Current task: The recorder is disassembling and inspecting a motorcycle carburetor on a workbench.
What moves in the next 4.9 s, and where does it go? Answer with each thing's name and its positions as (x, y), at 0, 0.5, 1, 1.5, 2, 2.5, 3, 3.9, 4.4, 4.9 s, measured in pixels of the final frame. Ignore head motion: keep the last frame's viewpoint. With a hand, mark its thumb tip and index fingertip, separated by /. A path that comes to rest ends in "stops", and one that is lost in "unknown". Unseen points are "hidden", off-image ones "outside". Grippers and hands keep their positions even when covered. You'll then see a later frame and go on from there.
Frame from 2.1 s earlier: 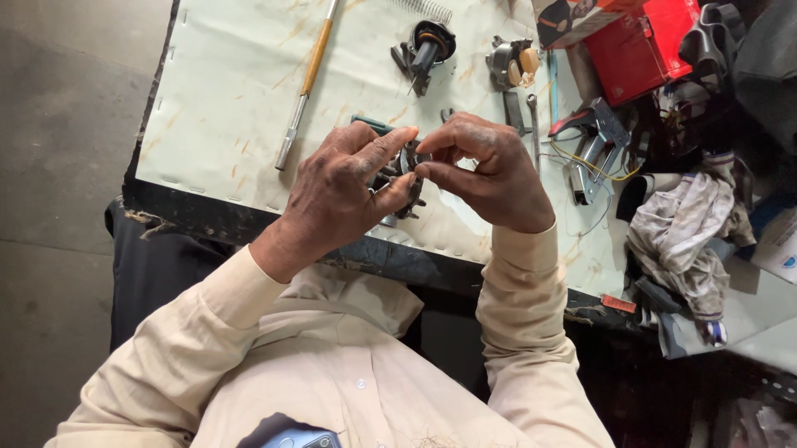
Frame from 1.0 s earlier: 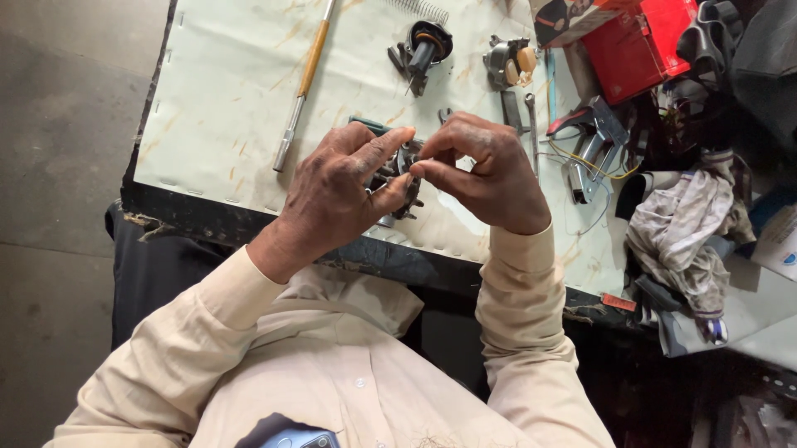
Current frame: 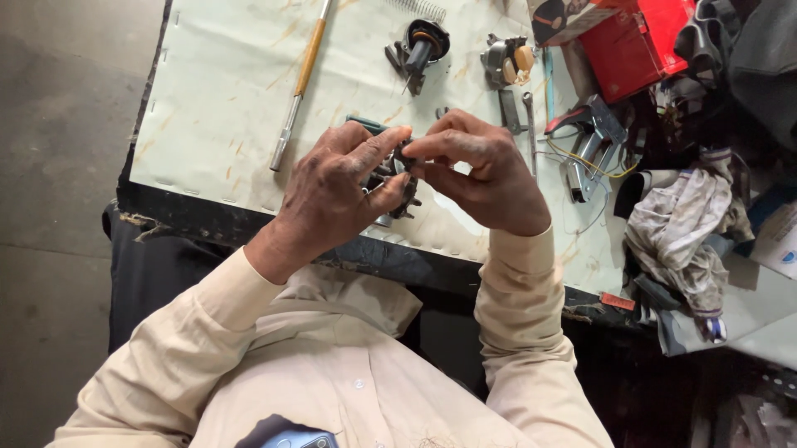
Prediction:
metal carburetor body: (389, 180) (389, 180) (390, 176) (388, 174) (387, 174) (387, 178) (381, 175) (369, 167) stops
left hand: (402, 181)/(404, 128) (401, 183)/(405, 129) (401, 183)/(404, 127) (402, 182)/(392, 125) (398, 177)/(389, 128) (400, 181)/(393, 129) (398, 202)/(380, 120) (376, 220)/(364, 102) (375, 218)/(364, 109) (377, 221)/(366, 110)
right hand: (414, 166)/(410, 150) (407, 166)/(412, 148) (407, 162)/(418, 152) (405, 167)/(413, 157) (406, 164)/(407, 147) (401, 168)/(405, 138) (409, 157)/(414, 142) (390, 182)/(390, 133) stops

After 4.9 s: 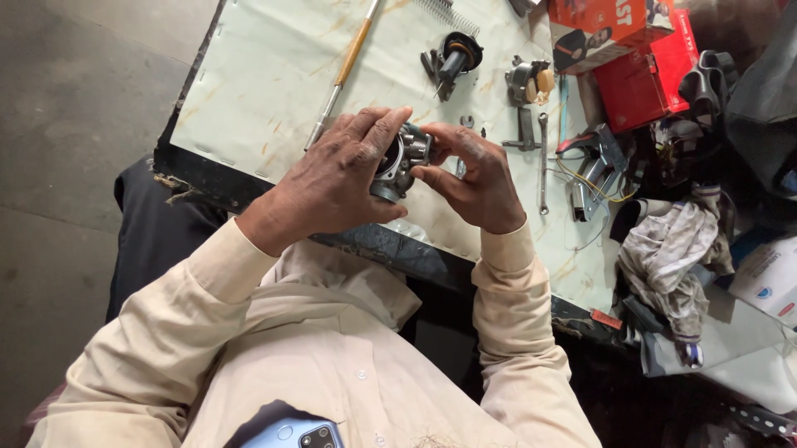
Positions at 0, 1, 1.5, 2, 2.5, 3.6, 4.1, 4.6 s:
metal carburetor body: (398, 161) (398, 172) stops
round metal throttle pulley: (430, 148) (436, 183) (431, 198) (434, 199) (434, 188) (439, 187) (441, 176) (439, 176)
left hand: (400, 212)/(408, 103) (398, 216)/(400, 168) (396, 212)/(393, 173) (401, 211)/(394, 173) (404, 213)/(390, 163) (412, 224)/(397, 145) (416, 214)/(402, 144) (413, 212)/(401, 143)
right hand: (414, 173)/(422, 125) (417, 201)/(437, 159) (410, 213)/(439, 171) (409, 215)/(432, 172) (415, 200)/(432, 178) (424, 201)/(449, 157) (422, 202)/(454, 156) (461, 185)/(452, 174)

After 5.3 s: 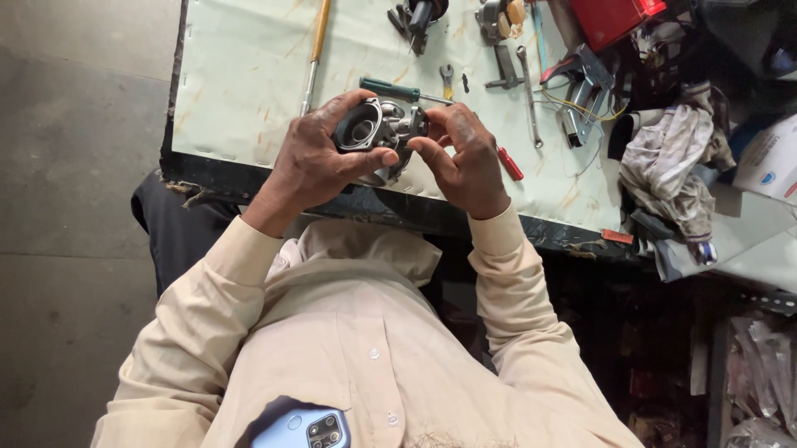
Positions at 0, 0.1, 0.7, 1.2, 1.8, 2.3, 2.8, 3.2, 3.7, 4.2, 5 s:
metal carburetor body: (375, 133) (375, 134) (384, 170) (388, 177) (389, 155) (389, 129) (390, 136) (394, 135) stops
round metal throttle pulley: (418, 122) (419, 123) (424, 174) (422, 198) (430, 153) (425, 129) stops
left hand: (399, 164)/(376, 101) (399, 164)/(376, 101) (393, 215)/(379, 147) (390, 210)/(372, 176) (404, 196)/(383, 127) (408, 159)/(383, 91) (401, 153)/(407, 101) (402, 154)/(406, 117) stops
right hand: (409, 143)/(420, 115) (408, 141)/(421, 115) (407, 191)/(428, 153) (401, 220)/(439, 177) (422, 176)/(442, 146) (438, 128)/(434, 128) (433, 130)/(429, 136) (434, 132)/(432, 124) (429, 132)/(427, 130) stops

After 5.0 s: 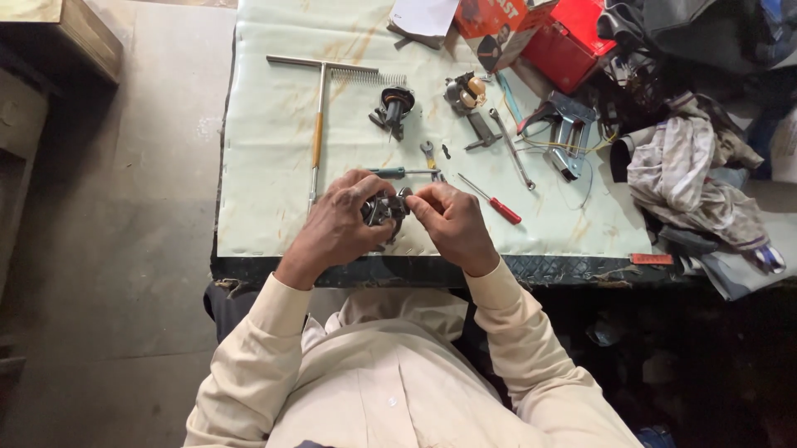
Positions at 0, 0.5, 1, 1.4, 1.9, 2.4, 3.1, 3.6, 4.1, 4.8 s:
metal carburetor body: (384, 210) (380, 211) (381, 211) (380, 211) (380, 211) (378, 211) (378, 215) (386, 248) (384, 255) (375, 254)
small hex nut: (410, 198) (407, 201) (427, 207) hidden hidden hidden (424, 210) stops
small metal washer: hidden hidden hidden (407, 201) (416, 201) hidden hidden (407, 221) stops
round metal throttle pulley: (405, 199) (401, 202) (403, 201) (401, 201) (402, 200) (401, 201) (399, 203) (417, 246) (421, 265) (423, 262)
left hand: (389, 224)/(389, 194) (386, 226)/(387, 195) (385, 226)/(387, 194) (385, 223)/(387, 195) (386, 225)/(386, 195) (385, 226)/(385, 196) (383, 232)/(383, 199) (396, 278)/(384, 212) (397, 292)/(382, 223) (395, 291)/(367, 225)
right hand: (411, 205)/(411, 200) (412, 208)/(409, 199) (428, 211)/(429, 201) (409, 206)/(407, 197) (418, 204)/(417, 198) (412, 204)/(412, 190) (398, 223)/(396, 185) (407, 259)/(413, 227) (409, 271)/(423, 243) (410, 273)/(424, 241)

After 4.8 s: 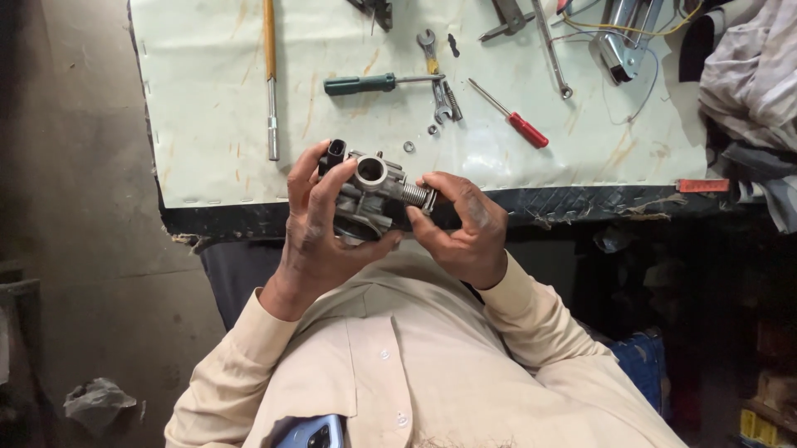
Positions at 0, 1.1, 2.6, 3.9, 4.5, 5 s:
metal carburetor body: (366, 194) (361, 196) (358, 166) stops
round metal throttle pulley: (428, 202) (422, 205) (414, 176) (434, 182) (436, 177) (439, 174)
left hand: (395, 234)/(350, 161) (399, 235)/(344, 165) (384, 192)/(390, 160) (377, 180)/(382, 151) stops
right hand: (413, 213)/(428, 176) (407, 212)/(419, 180) (401, 206)/(403, 154) (406, 171)/(407, 176) (398, 176)/(403, 166) (406, 163)/(406, 170)

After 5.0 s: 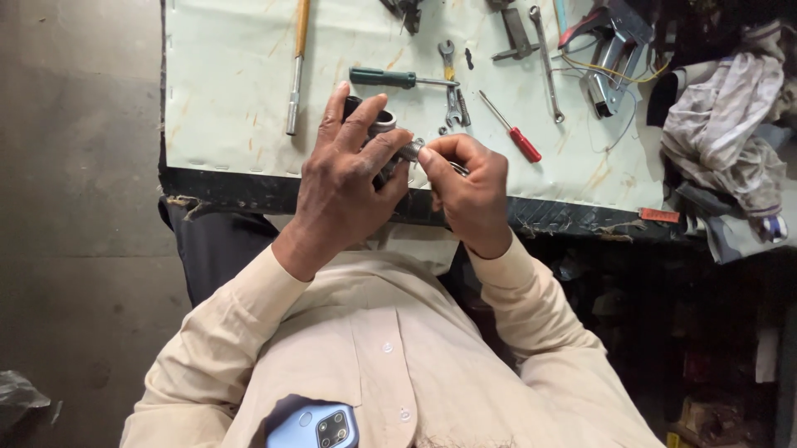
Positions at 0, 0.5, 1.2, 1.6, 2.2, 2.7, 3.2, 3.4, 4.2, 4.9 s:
round metal throttle pulley: (453, 167) (449, 161) hidden hidden (446, 179) (454, 168) (448, 165) (449, 162) (435, 153) (434, 147)
left hand: (401, 163)/(406, 136) (402, 161)/(403, 134) (401, 163)/(403, 134) (400, 162)/(403, 132) (402, 170)/(398, 120) (405, 175)/(413, 135) stops
right hand: (425, 153)/(422, 160) (425, 150)/(428, 155) (423, 159)/(427, 151) (437, 150)/(433, 164) (419, 166)/(424, 135) (424, 157)/(422, 151) (453, 166)/(440, 131) (458, 170)/(442, 130) (442, 164)/(436, 128) (436, 167)/(444, 127)

